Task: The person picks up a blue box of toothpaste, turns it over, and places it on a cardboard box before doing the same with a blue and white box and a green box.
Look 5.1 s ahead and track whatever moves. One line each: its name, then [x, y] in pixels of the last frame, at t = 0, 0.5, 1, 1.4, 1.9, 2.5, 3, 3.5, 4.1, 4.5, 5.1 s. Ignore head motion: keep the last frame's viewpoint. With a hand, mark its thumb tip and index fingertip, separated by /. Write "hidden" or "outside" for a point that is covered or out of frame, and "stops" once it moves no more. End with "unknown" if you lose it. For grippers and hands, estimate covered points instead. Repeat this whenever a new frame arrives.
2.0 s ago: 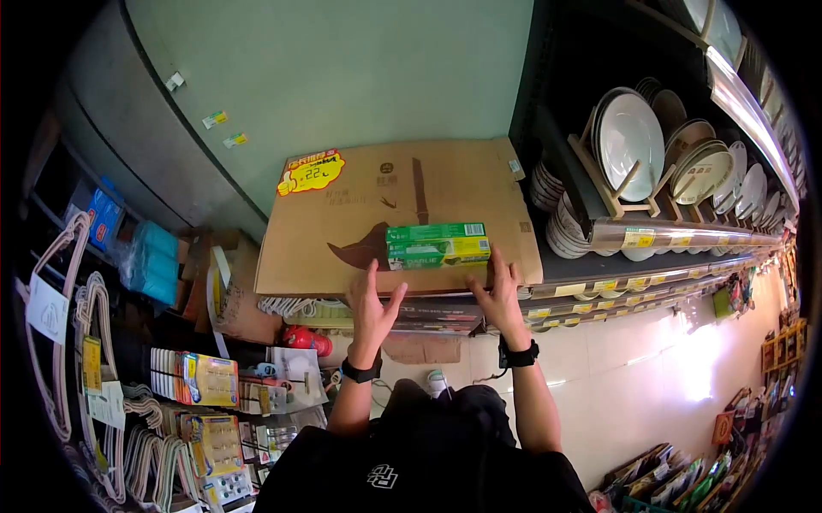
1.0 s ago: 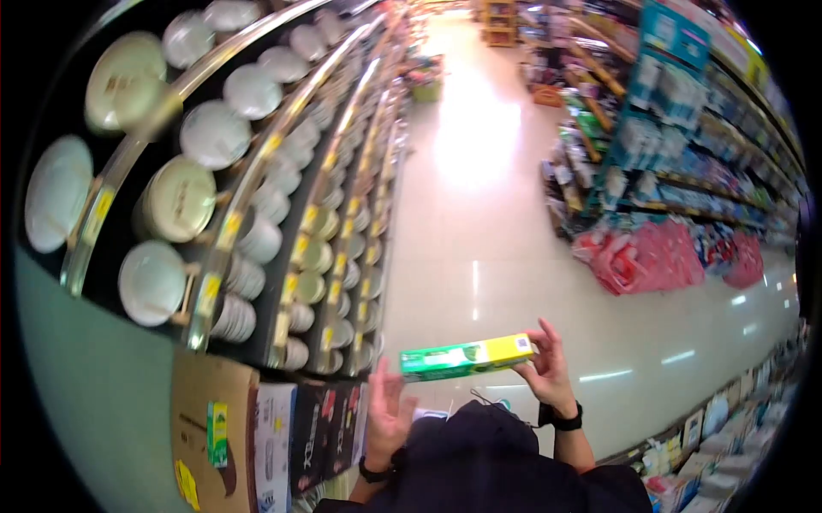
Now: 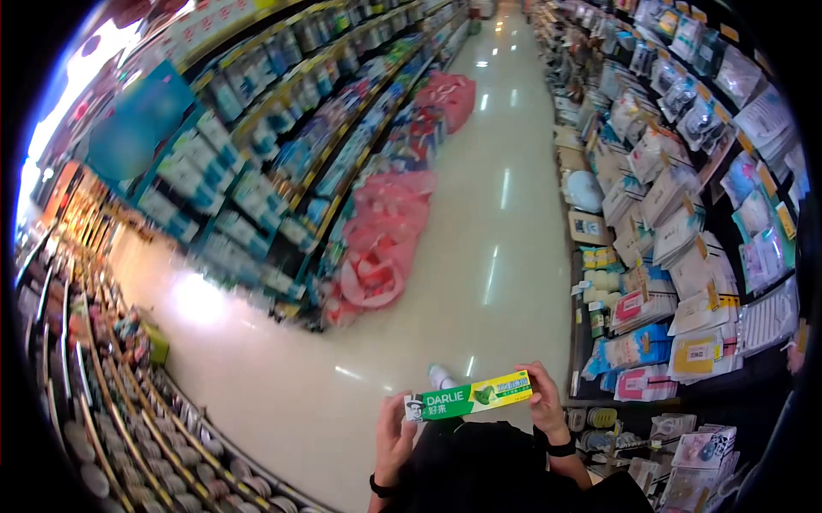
green and yellow Darlie toothpaste box: [467, 398] [461, 269] [452, 197] [482, 145] [497, 124] [484, 79] [460, 74] [457, 58] [430, 56] [421, 57] [436, 52]
left hand: [413, 415]/[405, 390] [411, 281]/[405, 259] [413, 214]/[404, 196] [450, 152]/[440, 140] [472, 128]/[466, 121] [465, 81]/[459, 74] [444, 78]/[436, 74] [445, 61]/[435, 59] [419, 59]/[409, 57] [408, 61]/[400, 60] [422, 55]/[415, 54]
right hand: [534, 397]/[516, 365] [516, 274]/[515, 253] [491, 189]/[491, 180] [512, 141]/[511, 142] [523, 121]/[523, 123] [503, 86]/[508, 79] [478, 77]/[477, 69] [472, 59]/[469, 54] [445, 57]/[444, 54] [436, 55]/[437, 53] [450, 51]/[450, 49]

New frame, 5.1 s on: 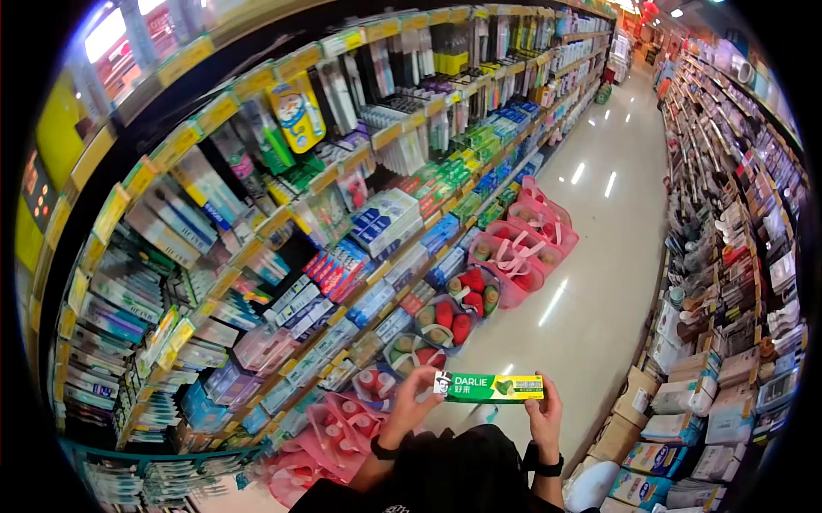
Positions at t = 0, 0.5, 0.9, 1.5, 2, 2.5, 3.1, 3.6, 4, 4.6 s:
green and yellow Darlie toothpaste box: [489, 387] [557, 346] [587, 320] [589, 313] [593, 312] [590, 313] [595, 315] [592, 307] [593, 277] [555, 200]
left hand: [444, 392]/[435, 368] [520, 353]/[512, 330] [559, 334]/[552, 307] [560, 312]/[550, 297] [568, 316]/[560, 293] [565, 319]/[558, 296] [569, 316]/[561, 301] [565, 307]/[558, 292] [569, 273]/[560, 258] [542, 208]/[524, 199]
right hand: [524, 397]/[535, 372] [586, 354]/[594, 333] [609, 332]/[615, 307] [612, 322]/[613, 306] [614, 323]/[619, 301] [612, 324]/[618, 302] [617, 322]/[619, 307] [614, 315]/[618, 298] [614, 288]/[617, 278] [577, 205]/[578, 195]

